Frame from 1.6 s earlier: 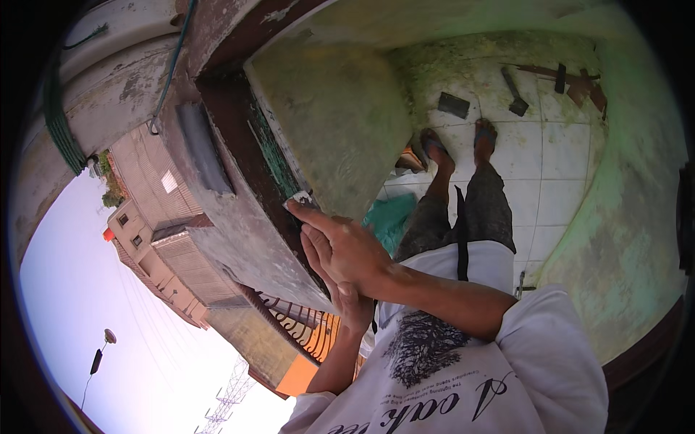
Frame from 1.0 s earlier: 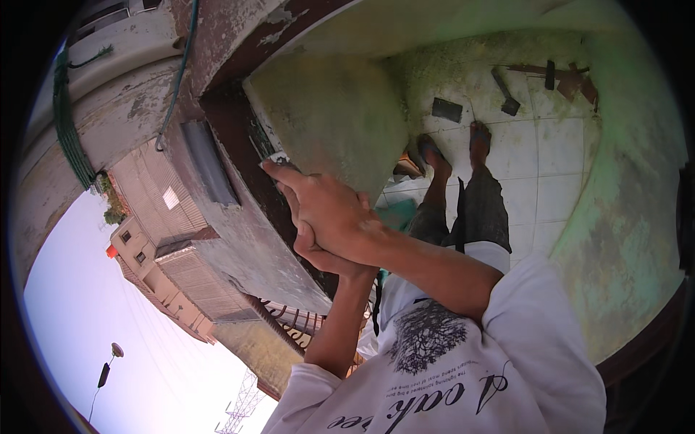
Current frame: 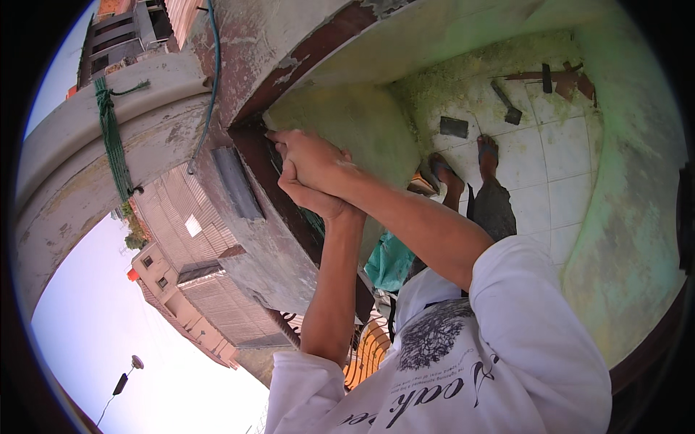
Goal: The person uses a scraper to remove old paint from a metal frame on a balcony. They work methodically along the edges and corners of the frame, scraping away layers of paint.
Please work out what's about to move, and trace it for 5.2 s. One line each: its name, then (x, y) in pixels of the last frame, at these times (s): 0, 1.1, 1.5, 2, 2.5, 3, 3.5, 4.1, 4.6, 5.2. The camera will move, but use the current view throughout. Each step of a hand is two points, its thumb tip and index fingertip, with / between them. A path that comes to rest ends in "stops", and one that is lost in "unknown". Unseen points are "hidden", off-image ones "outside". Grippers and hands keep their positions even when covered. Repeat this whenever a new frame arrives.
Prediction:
small dark scraper with a whitish tip: (271, 133) (305, 199) (307, 189) (355, 260) (345, 251) (358, 265) (360, 278) (359, 284) (346, 257) (347, 269)
left hand: (294, 175)/(307, 139) (306, 223)/(311, 185) (313, 232)/(322, 194) (364, 296)/(358, 259) (366, 299)/(372, 260) (367, 300)/(367, 263) (369, 310)/(362, 270) (334, 354)/(326, 325) (255, 185)/(231, 161) (250, 188)/(232, 163)
right hand: (291, 210)/(284, 174) (306, 232)/(296, 201) (316, 241)/(308, 206) (357, 291)/(346, 253) (357, 295)/(342, 267) (360, 307)/(349, 271) (365, 301)/(351, 271) (354, 291)/(344, 271) (348, 277)/(336, 258) (344, 282)/(333, 261)

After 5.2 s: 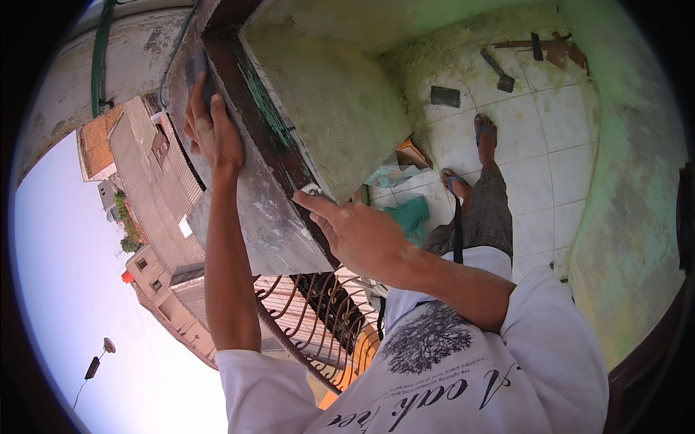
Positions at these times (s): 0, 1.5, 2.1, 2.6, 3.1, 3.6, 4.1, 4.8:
small dark scraper with a whitish tip: (315, 193) (314, 198) (314, 190) (348, 228) (346, 219) (344, 219) (344, 226) (350, 224)
right hand: (311, 210)/(299, 184) (310, 209)/(296, 186) (317, 213)/(304, 192) (349, 250)/(338, 227) (345, 240)/(334, 218) (344, 239)/(333, 215) (346, 265)/(334, 243) (350, 249)/(339, 230)

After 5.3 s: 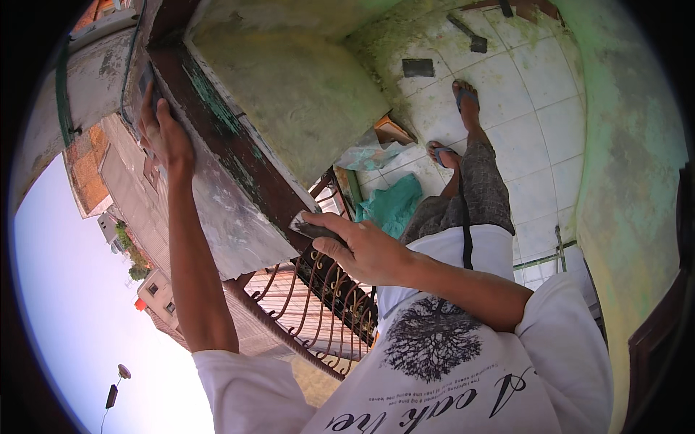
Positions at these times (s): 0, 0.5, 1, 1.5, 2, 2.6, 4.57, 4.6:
small dark scraper with a whitish tip: (311, 228) (306, 221) (312, 227) (319, 233) (317, 229) (301, 215) (303, 238) (307, 242)
right hand: (309, 239)/(303, 210) (305, 232)/(302, 210) (305, 224)/(303, 212) (308, 234)/(304, 214) (308, 229)/(307, 215) (294, 214)/(291, 196) (299, 248)/(300, 227) (298, 243)/(297, 222)

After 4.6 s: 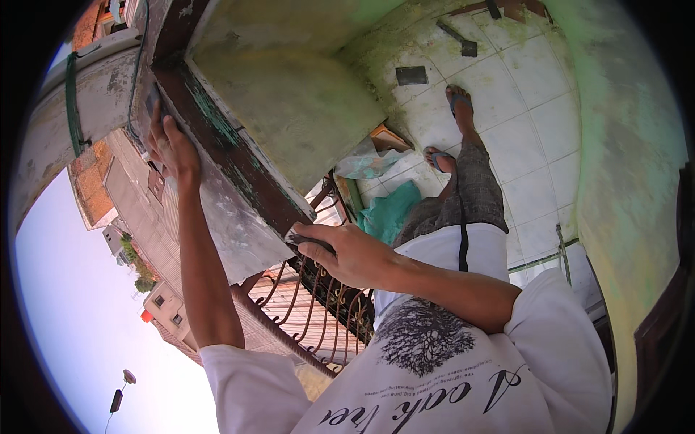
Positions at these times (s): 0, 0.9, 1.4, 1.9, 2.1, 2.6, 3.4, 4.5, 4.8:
small dark scraper with a whitish tip: (303, 239) (280, 197) (279, 212) (288, 179) (295, 204) (282, 208) (250, 165) (283, 214) (298, 194)
right hand: (294, 239)/(294, 221) (306, 226)/(277, 200) (305, 237)/(275, 209) (317, 228)/(291, 195) (314, 229)/(291, 199) (305, 223)/(270, 203) (291, 200)/(254, 183) (318, 242)/(279, 221) (325, 226)/(279, 198)

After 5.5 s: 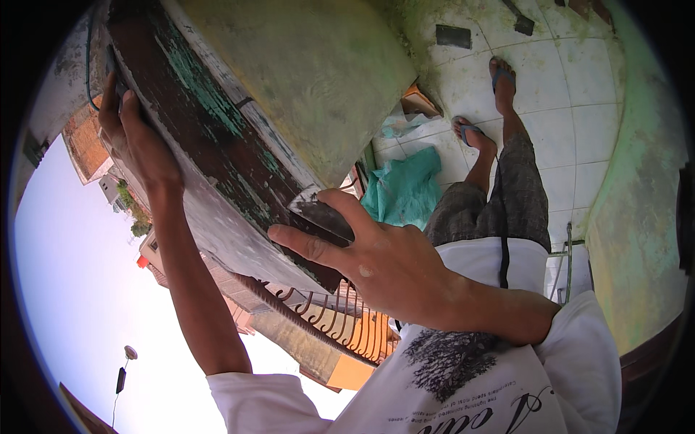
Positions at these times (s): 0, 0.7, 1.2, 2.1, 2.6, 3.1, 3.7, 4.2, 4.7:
small dark scraper with a whitish tip: (318, 213) (301, 203) (304, 217) (277, 206) (287, 170) (278, 152) (262, 146) (193, 63) (215, 91)
left hand: (124, 90)/(116, 71) (131, 86)/(116, 72) (133, 85)/(120, 73) (136, 81)/(121, 68) (138, 81)/(122, 70) (142, 82)/(125, 71) (145, 99)/(130, 84) (144, 104)/(135, 85) (149, 109)/(142, 90)
right hand: (351, 249)/(292, 207) (330, 228)/(283, 200) (321, 233)/(283, 202) (316, 219)/(262, 201) (322, 200)/(274, 170) (305, 172)/(258, 145) (285, 161)/(235, 134) (250, 115)/(193, 91) (264, 123)/(201, 105)

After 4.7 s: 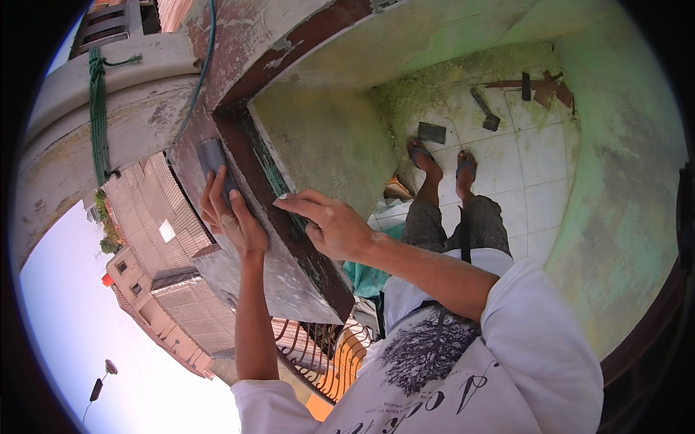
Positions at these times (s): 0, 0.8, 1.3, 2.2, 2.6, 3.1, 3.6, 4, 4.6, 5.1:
small dark scraper with a whitish tip: (286, 197) (277, 181) (271, 138) (312, 194) (322, 207) (306, 200) (320, 222) (360, 262) (350, 254) (343, 264)
left hand: (231, 191)/(220, 170) (235, 190)/(224, 167) (234, 188)/(222, 166) (231, 188)/(218, 167) (224, 187)/(212, 166) (219, 187)/(206, 165) (219, 190)/(206, 167) (220, 189)/(206, 166) (226, 174)/(214, 151) (286, 243)/(269, 223)
right hand: (313, 224)/(278, 206) (311, 203)/(272, 176) (304, 174)/(274, 145) (338, 214)/(305, 192) (328, 227)/(317, 205) (318, 233)/(298, 211) (327, 244)/(305, 223) (367, 274)/(347, 261) (355, 267)/(342, 248) (348, 283)/(339, 262)

